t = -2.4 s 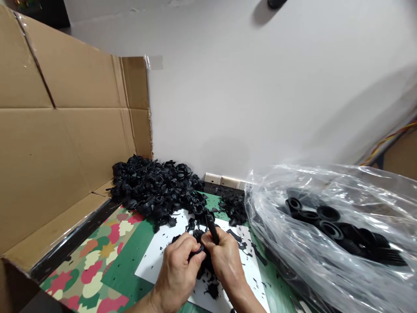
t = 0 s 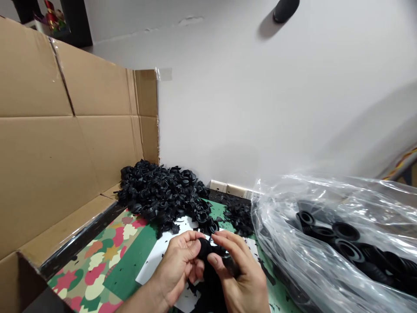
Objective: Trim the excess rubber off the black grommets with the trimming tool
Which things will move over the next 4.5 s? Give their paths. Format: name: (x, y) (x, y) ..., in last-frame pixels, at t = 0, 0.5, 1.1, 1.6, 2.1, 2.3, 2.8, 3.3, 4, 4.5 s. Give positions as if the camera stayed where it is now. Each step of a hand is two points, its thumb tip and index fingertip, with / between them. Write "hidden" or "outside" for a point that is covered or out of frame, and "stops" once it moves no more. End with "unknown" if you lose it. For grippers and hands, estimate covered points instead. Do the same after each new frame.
black ribbed rubber grommet: (204, 249) (213, 242) (204, 258) (193, 262) (193, 260) (197, 264) (195, 261) (198, 267) (184, 244) (188, 248)
black-handled trimming tool: (230, 263) (239, 255) (219, 257) (236, 251) (218, 282) (212, 274) (251, 260) (221, 274) (239, 268) (229, 270)
black rubber sheet of molded grommets: (212, 291) (219, 268) (208, 271) (220, 254) (232, 252) stops
left hand: (207, 238)/(204, 239) (217, 231)/(216, 233) (209, 244)/(206, 251) (195, 249)/(198, 253) (195, 248)/(196, 250) (201, 252)/(200, 253) (196, 250)/(198, 252) (200, 251)/(199, 255) (183, 228)/(187, 234) (186, 243)/(192, 231)
right hand: (214, 253)/(210, 240) (223, 245)/(220, 241) (211, 246)/(210, 261) (230, 242)/(230, 251) (209, 261)/(201, 252) (204, 260)/(200, 272) (240, 242)/(238, 248) (207, 256)/(206, 275) (225, 249)/(223, 265) (217, 254)/(215, 255)

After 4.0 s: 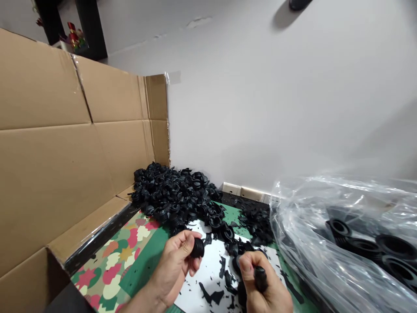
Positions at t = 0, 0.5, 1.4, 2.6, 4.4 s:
black ribbed rubber grommet: (197, 248) (202, 252) (213, 271) (210, 275) (197, 265)
black-handled trimming tool: (259, 278) (248, 280) (240, 278) (219, 296) (269, 264)
left hand: (197, 232)/(201, 238) (200, 247)/(205, 234) (211, 251)/(215, 257) (209, 257)/(214, 264) (194, 246)/(200, 256)
right hand: (242, 256)/(241, 274) (233, 261)/(231, 262) (230, 262)/(225, 270) (219, 269)/(214, 270) (251, 254)/(243, 254)

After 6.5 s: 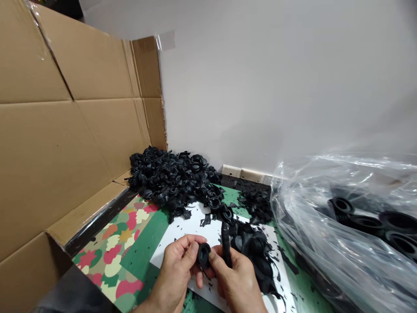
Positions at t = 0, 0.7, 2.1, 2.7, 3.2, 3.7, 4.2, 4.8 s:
black ribbed rubber grommet: (204, 256) (204, 256) (193, 249) (192, 250) (192, 246) (195, 249) (198, 250) (203, 254)
black-handled trimming tool: (226, 247) (228, 245) (248, 247) (247, 247) (246, 246) (245, 241) (225, 250) (228, 248)
left hand: (204, 240)/(208, 244) (203, 238)/(207, 244) (193, 232)/(198, 240) (194, 237)/(196, 242) (191, 233)/(194, 237) (193, 235)/(196, 237) (210, 262)/(205, 237) (210, 264)/(208, 244)
right hand: (206, 247)/(210, 261) (208, 251)/(209, 259) (238, 233)/(224, 245) (239, 234)/(224, 248) (237, 234)/(223, 249) (232, 236)/(221, 252) (207, 251)/(208, 258) (211, 249)/(215, 264)

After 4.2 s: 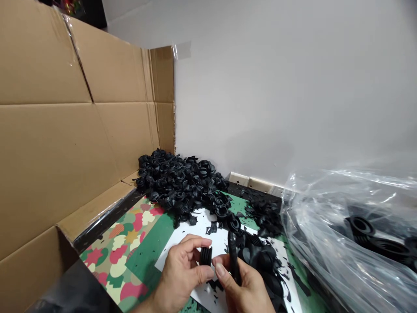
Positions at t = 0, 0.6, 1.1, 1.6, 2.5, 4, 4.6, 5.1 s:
black ribbed rubber grommet: (206, 256) (211, 261) (208, 259) (207, 259) (209, 275) (210, 265) (211, 264) (212, 256)
black-handled trimming tool: (234, 260) (237, 258) (234, 259) (268, 258) (295, 289) (234, 265) (235, 260) (236, 257)
left hand: (219, 271)/(213, 244) (218, 273)/(217, 251) (213, 264)/(214, 252) (212, 265)/(215, 255) (211, 281)/(216, 275) (210, 247)/(213, 250) (219, 284)/(216, 256) (215, 270)/(218, 243)
right hand: (215, 259)/(215, 266) (220, 257)/(222, 273) (218, 257)/(216, 262) (245, 256)/(245, 252) (252, 258)/(253, 260) (211, 264)/(212, 275) (218, 257)/(220, 272) (217, 255)/(218, 270)

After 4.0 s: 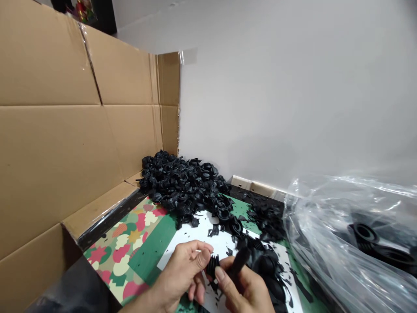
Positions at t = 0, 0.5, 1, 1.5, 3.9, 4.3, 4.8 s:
black ribbed rubber grommet: (212, 266) (213, 265) (214, 257) (211, 257) (204, 262) (209, 268) (209, 273)
black-handled trimming tool: (237, 267) (237, 262) (238, 259) (241, 264) hidden hidden hidden
left hand: (213, 248)/(215, 252) (222, 285)/(219, 257) (217, 271)/(221, 245) (219, 272)/(216, 247) (208, 274)/(210, 256) (213, 284)/(215, 263) (209, 286)/(215, 269)
right hand: (214, 265)/(214, 276) (220, 258)/(222, 274) (220, 255)/(220, 272) (219, 261)/(220, 274) unknown

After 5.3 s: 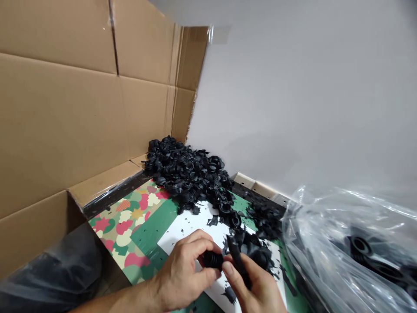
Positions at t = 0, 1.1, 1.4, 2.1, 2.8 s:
black ribbed rubber grommet: (213, 260) (209, 247) (209, 249) (213, 258) (208, 250)
black-handled trimming tool: (238, 263) (270, 259) (279, 271) (265, 294) (246, 258)
left hand: (215, 271)/(225, 259) (212, 248)/(213, 248) (212, 250)/(214, 249) (217, 263)/(220, 263) (210, 255)/(215, 247)
right hand: (222, 256)/(219, 256) (261, 249)/(244, 248) (254, 257)/(246, 250) (237, 264)/(231, 264) (228, 252)/(221, 255)

